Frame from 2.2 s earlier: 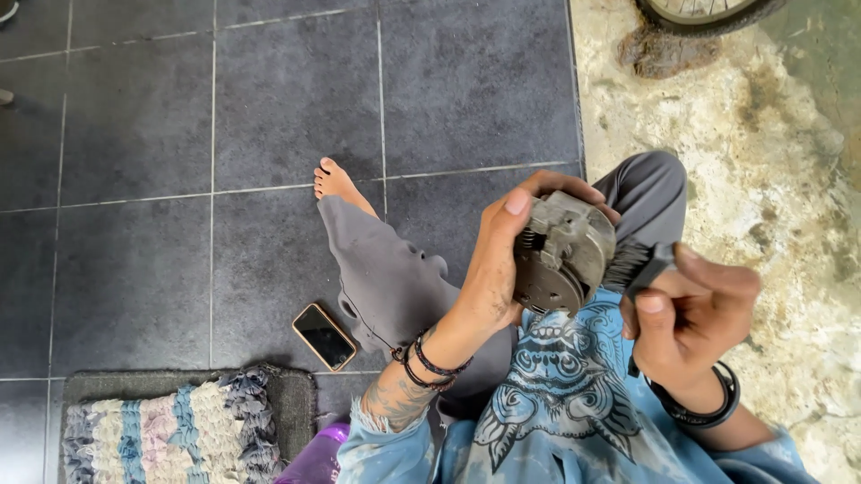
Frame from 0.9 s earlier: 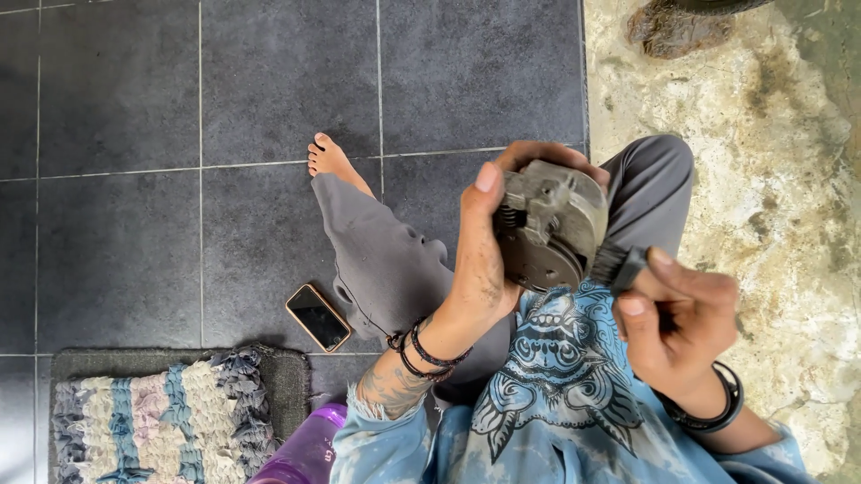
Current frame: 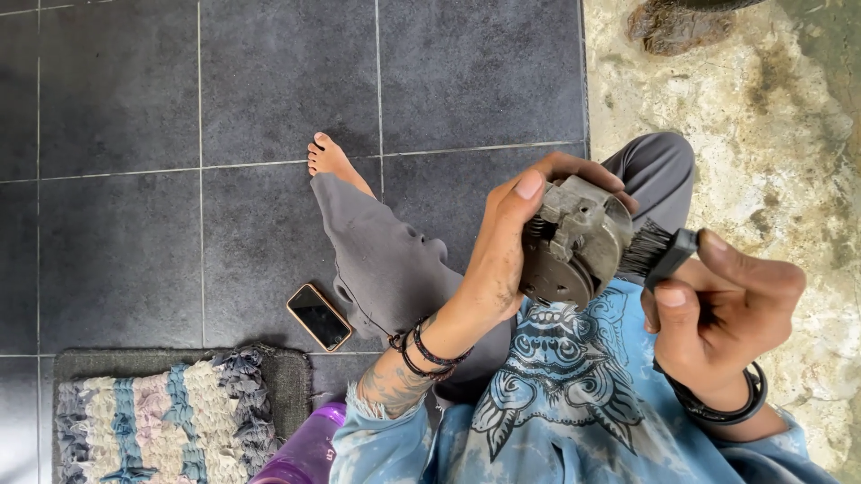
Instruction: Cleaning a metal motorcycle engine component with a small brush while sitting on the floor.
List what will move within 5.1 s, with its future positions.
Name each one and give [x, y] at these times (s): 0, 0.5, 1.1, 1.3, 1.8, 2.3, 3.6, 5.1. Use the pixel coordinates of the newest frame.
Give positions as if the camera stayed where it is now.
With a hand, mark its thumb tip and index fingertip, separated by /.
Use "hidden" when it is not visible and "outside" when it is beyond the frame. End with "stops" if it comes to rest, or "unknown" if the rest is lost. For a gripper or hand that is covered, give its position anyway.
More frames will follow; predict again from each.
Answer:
grey metal engine component: [574, 241] [575, 246] [577, 244] [549, 211] [556, 214] [552, 216] [576, 240] [558, 220]
small black brush: [666, 258] [665, 261] [668, 264] [614, 264] [618, 262] [617, 260] [654, 256] [620, 261]
left hand: [537, 176]/[612, 187] [552, 176]/[620, 193] [551, 176]/[618, 188] [486, 145]/[563, 137] [495, 144]/[572, 142] [490, 148]/[568, 144] [542, 169]/[612, 179] [500, 154]/[576, 151]
right hand: [670, 283]/[716, 251] [667, 284]/[715, 252] [669, 288]/[724, 254] [621, 287]/[650, 261] [625, 286]/[656, 256] [624, 278]/[655, 251] [661, 276]/[703, 247] [628, 279]/[656, 250]

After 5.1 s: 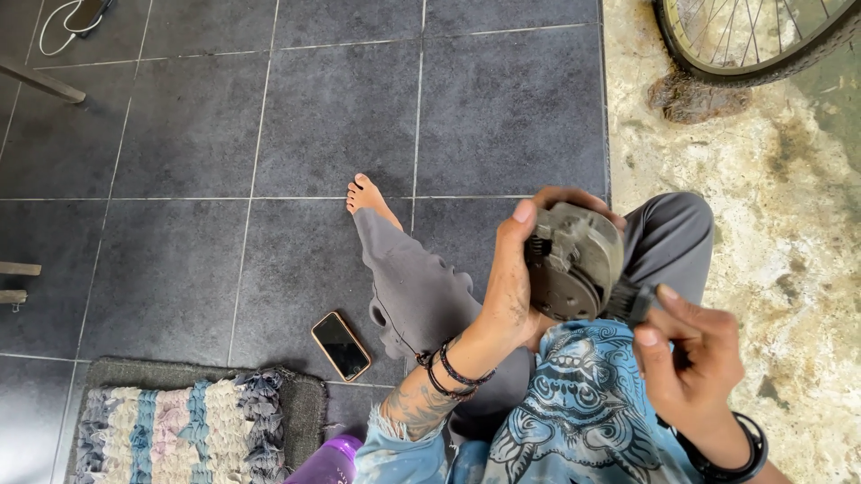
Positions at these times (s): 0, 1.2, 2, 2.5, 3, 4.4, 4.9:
grey metal engine component: [574, 261] [591, 280] [575, 264] [576, 267] [584, 273] [575, 267] [562, 258]
small black brush: [635, 307] [662, 303] [626, 320] [627, 322] [638, 323] [620, 326] [596, 328]
left hand: [525, 202]/[591, 204] [565, 224]/[621, 236] [535, 214]/[594, 212] [536, 217]/[596, 217] [555, 227]/[610, 223] [538, 218]/[600, 215] [502, 200]/[574, 197]
right hand: [644, 324]/[668, 297] [667, 324]/[706, 296] [631, 340]/[657, 313] [632, 342]/[658, 312] [645, 342]/[676, 316] [627, 345]/[646, 320] [605, 346]/[622, 316]

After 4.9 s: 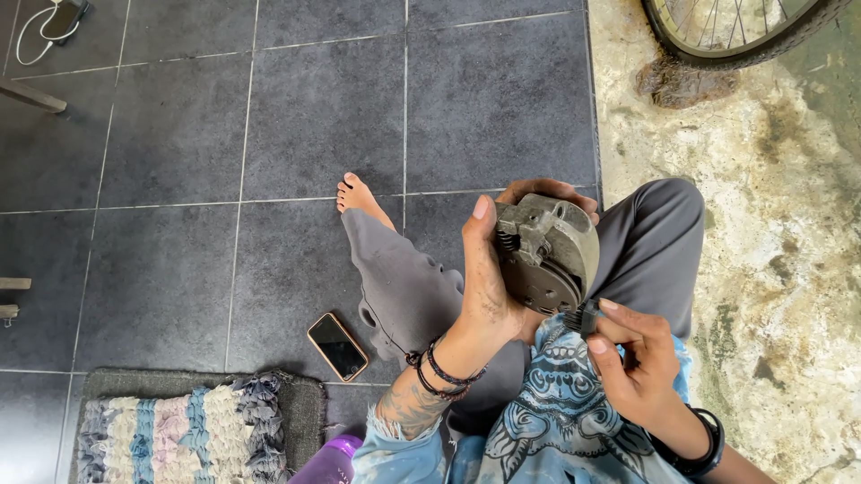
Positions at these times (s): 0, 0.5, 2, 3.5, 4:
grey metal engine component: [546, 253] [546, 256] [519, 250] [515, 226] [516, 228]
small black brush: [585, 320] [584, 321] [580, 322] [562, 255] [555, 262]
left hand: [484, 196]/[556, 191] [487, 201]/[554, 194] [439, 198]/[518, 180] [500, 222]/[498, 187] [514, 224]/[502, 196]
right hand: [596, 337]/[611, 307] [597, 339]/[608, 308] [594, 340]/[604, 307] [567, 282]/[575, 234] [557, 289]/[564, 246]

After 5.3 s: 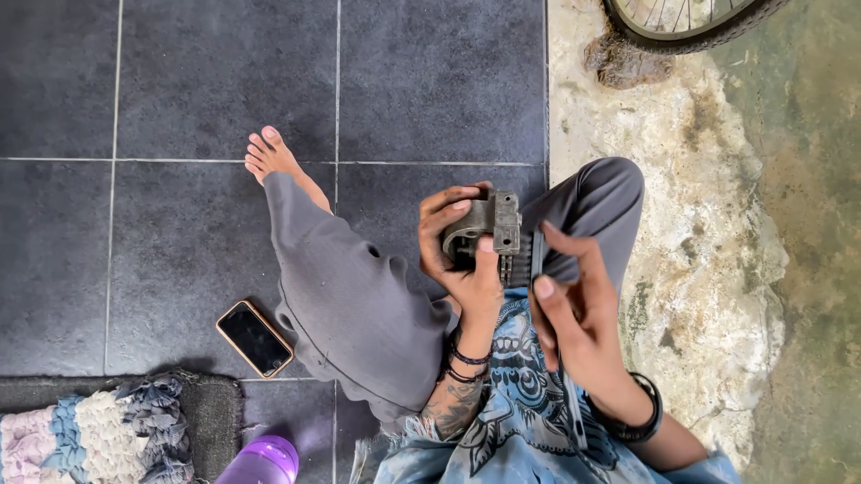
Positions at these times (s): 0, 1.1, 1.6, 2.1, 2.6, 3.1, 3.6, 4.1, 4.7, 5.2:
grey metal engine component: [486, 233] [465, 237] [459, 238] [459, 238] [463, 235] [463, 229] [473, 233] [469, 226] [492, 232] [475, 234]
small black brush: [533, 261] [515, 271] [512, 276] [511, 261] [515, 249] [512, 250] [520, 238] [519, 252] [528, 240] [510, 258]
left hand: [495, 233]/[468, 208] [468, 236]/[450, 212] [462, 237]/[441, 210] [463, 233]/[441, 206] [465, 229]/[448, 204] [461, 222]/[445, 191] [466, 213]/[461, 197] [429, 207]/[439, 180] [493, 213]/[481, 182] [462, 213]/[463, 193]
right hand: [541, 281]/[543, 234] [527, 293]/[527, 250] [514, 302]/[523, 251] [516, 283]/[521, 237] [520, 273]/[526, 225] [520, 274]/[523, 227] [531, 258]/[531, 217] [538, 267]/[525, 225] [539, 253]/[529, 212] [525, 275]/[506, 241]

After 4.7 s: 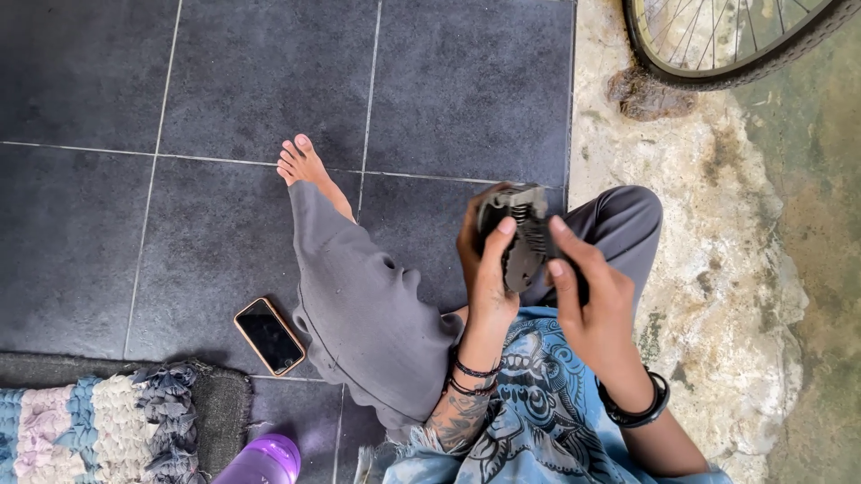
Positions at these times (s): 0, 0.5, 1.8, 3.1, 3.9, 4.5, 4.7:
grey metal engine component: [514, 234] [496, 236] [534, 250] [531, 250] [531, 256] [527, 225] [505, 224]
small black brush: [549, 245] [529, 261] [582, 253] [604, 272] [624, 253] [613, 264] [598, 282]
left hand: [518, 216]/[505, 185] [486, 214]/[487, 194] [510, 234]/[529, 205] [531, 235]/[520, 214] [488, 229]/[539, 207] [484, 223]/[478, 198] [523, 244]/[454, 189]
right hand: [559, 258]/[552, 218] [544, 279]/[527, 244] [585, 272]/[598, 260] [591, 271]/[619, 243] [623, 257]/[630, 246] [612, 281]/[592, 263] [592, 306]/[580, 271]

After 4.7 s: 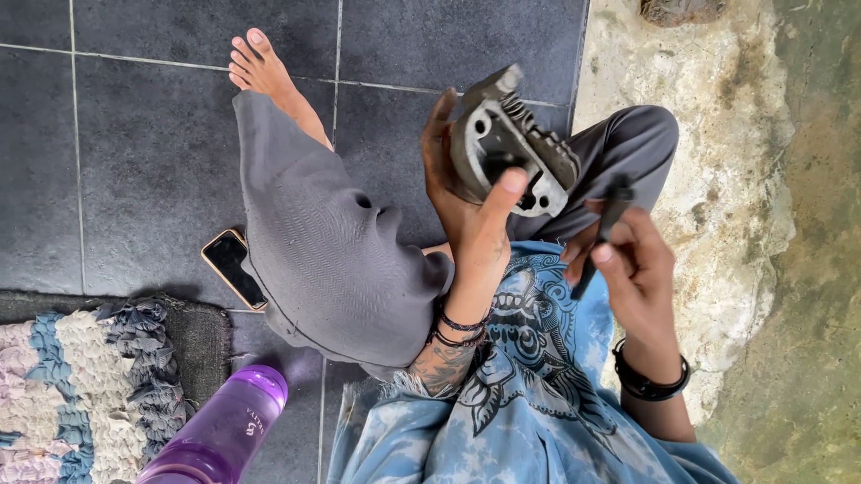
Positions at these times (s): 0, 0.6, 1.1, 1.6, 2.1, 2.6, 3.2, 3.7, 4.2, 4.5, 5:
grey metal engine component: [513, 145] [513, 174] [517, 183] [508, 184] [508, 177] [509, 182] [495, 180] [499, 184] [505, 183] [506, 186] [492, 184]
small black brush: [609, 219] [568, 204] [552, 213] [541, 216] [544, 212] [548, 221] [546, 213] [554, 234] [549, 241] [528, 250] [526, 256]
left hand: [536, 173]/[450, 96] [539, 204]/[493, 119] [524, 193]/[523, 145] [512, 187]/[511, 145] [516, 177]/[512, 142] [508, 179]/[516, 146] [500, 179]/[496, 141] [504, 184]/[505, 145] [504, 183]/[513, 145] [507, 183]/[512, 148] [475, 179]/[490, 140]
right hand: [599, 246]/[589, 205] [589, 242]/[552, 251] [572, 235]/[542, 267] [555, 237]/[537, 271] [559, 235]/[540, 273] [568, 238]/[558, 285] [572, 237]/[562, 280] [575, 253]/[565, 296] [567, 257]/[561, 303] [552, 264]/[550, 315] [556, 268]/[562, 319]

